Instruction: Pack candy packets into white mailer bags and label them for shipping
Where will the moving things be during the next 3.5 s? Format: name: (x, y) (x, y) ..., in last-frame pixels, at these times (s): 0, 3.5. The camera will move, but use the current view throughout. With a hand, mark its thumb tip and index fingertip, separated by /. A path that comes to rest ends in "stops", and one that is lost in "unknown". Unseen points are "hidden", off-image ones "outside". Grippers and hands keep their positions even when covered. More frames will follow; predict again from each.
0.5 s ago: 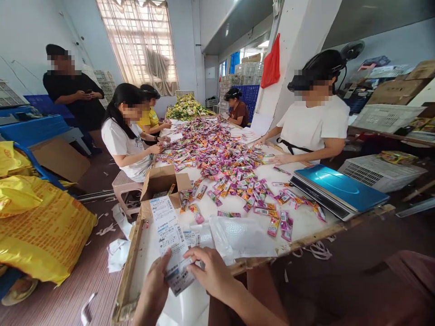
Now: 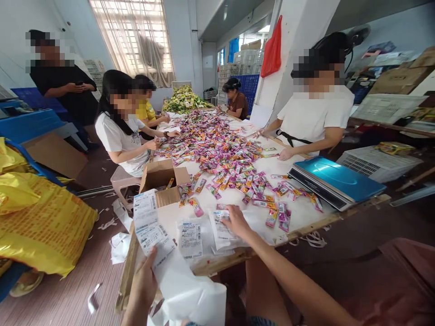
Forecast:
bunch of pink and orange candy packets: (279, 216) (274, 206)
right hand: (222, 212)/(225, 208) (259, 209)/(265, 204)

